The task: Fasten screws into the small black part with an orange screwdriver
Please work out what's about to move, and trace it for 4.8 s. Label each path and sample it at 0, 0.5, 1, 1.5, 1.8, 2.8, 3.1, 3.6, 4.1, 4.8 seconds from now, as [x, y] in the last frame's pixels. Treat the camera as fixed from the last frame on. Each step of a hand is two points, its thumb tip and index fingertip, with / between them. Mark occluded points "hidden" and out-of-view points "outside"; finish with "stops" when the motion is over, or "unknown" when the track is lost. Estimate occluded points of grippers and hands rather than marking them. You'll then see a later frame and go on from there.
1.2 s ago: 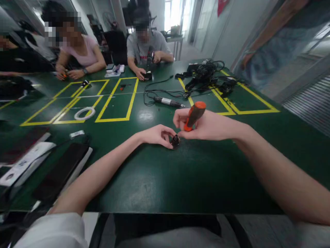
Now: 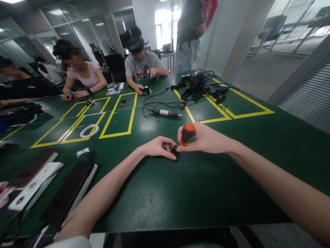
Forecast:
orange and black screwdriver: [186, 137] [187, 137] [190, 137] [197, 135] [187, 130] [189, 127] [188, 136] [190, 132] [186, 131] [189, 129]
right hand: [177, 151]/[183, 146] [178, 148]/[180, 146] [179, 146]/[184, 151] [180, 144]/[186, 147] [182, 141]/[180, 141] [184, 140]/[181, 141] [180, 146]/[182, 149] [181, 143]/[184, 148] stops

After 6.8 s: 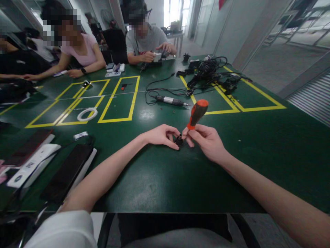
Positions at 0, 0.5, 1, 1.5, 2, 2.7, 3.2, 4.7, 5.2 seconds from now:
orange and black screwdriver: [195, 118] [197, 117] [195, 117] [196, 119] [195, 116] [201, 120] stops
right hand: [187, 130]/[184, 136] [188, 130]/[185, 136] [188, 129]/[185, 136] [187, 130]/[185, 136] [188, 129]/[185, 136] [187, 132]/[188, 132] stops

